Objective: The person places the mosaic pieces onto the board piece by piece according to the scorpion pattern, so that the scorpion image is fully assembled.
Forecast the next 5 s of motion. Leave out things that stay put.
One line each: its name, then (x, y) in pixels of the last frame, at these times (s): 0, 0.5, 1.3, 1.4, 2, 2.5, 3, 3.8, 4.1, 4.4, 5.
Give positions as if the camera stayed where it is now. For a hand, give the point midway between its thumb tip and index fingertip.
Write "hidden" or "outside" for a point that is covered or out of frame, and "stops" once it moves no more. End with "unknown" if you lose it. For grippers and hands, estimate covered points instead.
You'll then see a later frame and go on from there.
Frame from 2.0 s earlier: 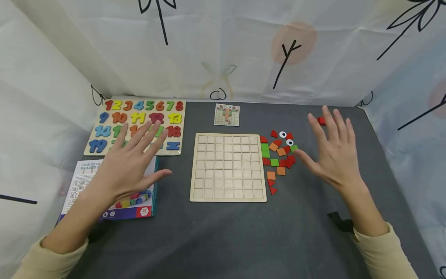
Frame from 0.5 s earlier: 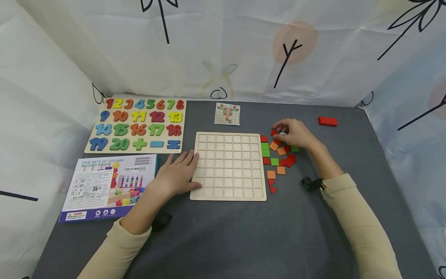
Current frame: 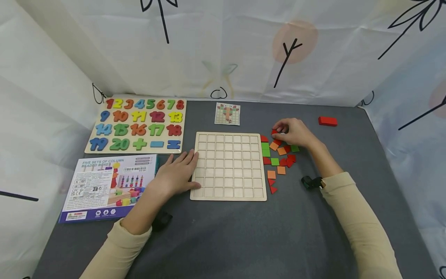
red quarter-circle tile: (274, 132) (274, 132) (260, 139) (259, 140) (259, 139) (256, 142) (253, 146) stops
right hand: (274, 133) (273, 134) (258, 142) (257, 143) (257, 141) (255, 142) (253, 147) stops

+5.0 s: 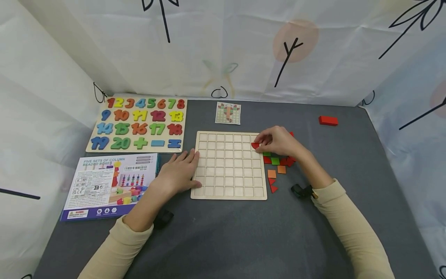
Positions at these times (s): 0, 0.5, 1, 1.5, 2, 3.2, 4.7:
right hand: (256, 148) (255, 148) (254, 149) (249, 149) (245, 151) (256, 146) (267, 145)

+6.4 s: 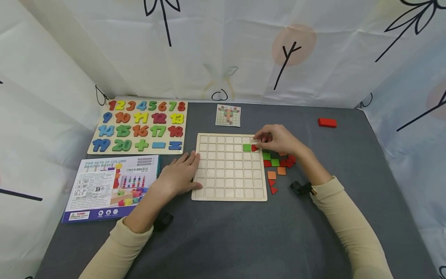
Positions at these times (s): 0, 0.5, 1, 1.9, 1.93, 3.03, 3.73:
red quarter-circle tile: hidden hidden (264, 138) (260, 136) (258, 136) (246, 140) (247, 141)
right hand: (254, 144) (254, 146) (263, 139) (257, 138) (256, 139) (245, 140) (257, 139)

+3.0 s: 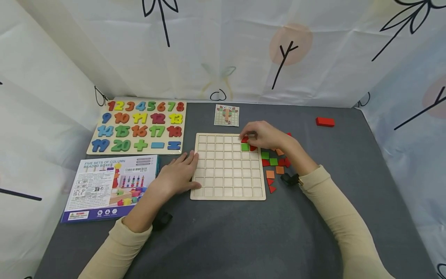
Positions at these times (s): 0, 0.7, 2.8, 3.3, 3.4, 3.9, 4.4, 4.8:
round white eye tile: hidden hidden (269, 136) (257, 136) (254, 137) (243, 137) (236, 137) (235, 139)
right hand: (243, 140) (256, 138) (268, 138) (254, 138) (251, 137) (242, 138) (234, 137) (233, 138)

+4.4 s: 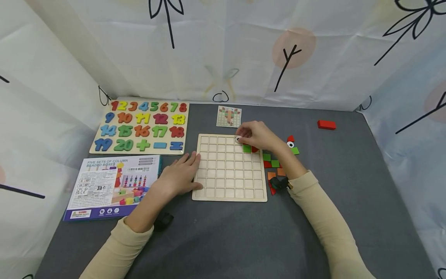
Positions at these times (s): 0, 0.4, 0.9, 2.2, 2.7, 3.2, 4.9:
red quarter-circle tile: hidden hidden hidden hidden (287, 151) (288, 151) (261, 145)
right hand: (236, 139) (235, 139) (235, 141) (269, 144) (287, 151) (286, 154) (258, 148)

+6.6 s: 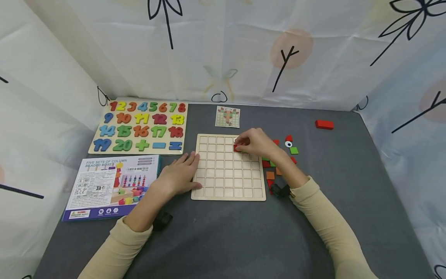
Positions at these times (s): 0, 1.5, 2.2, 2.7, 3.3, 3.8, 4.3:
orange square tile: (279, 172) (280, 172) (280, 173) (262, 162) (232, 148) stops
right hand: (235, 147) (278, 175) (278, 174) (259, 164) (230, 149) (225, 149) (230, 149)

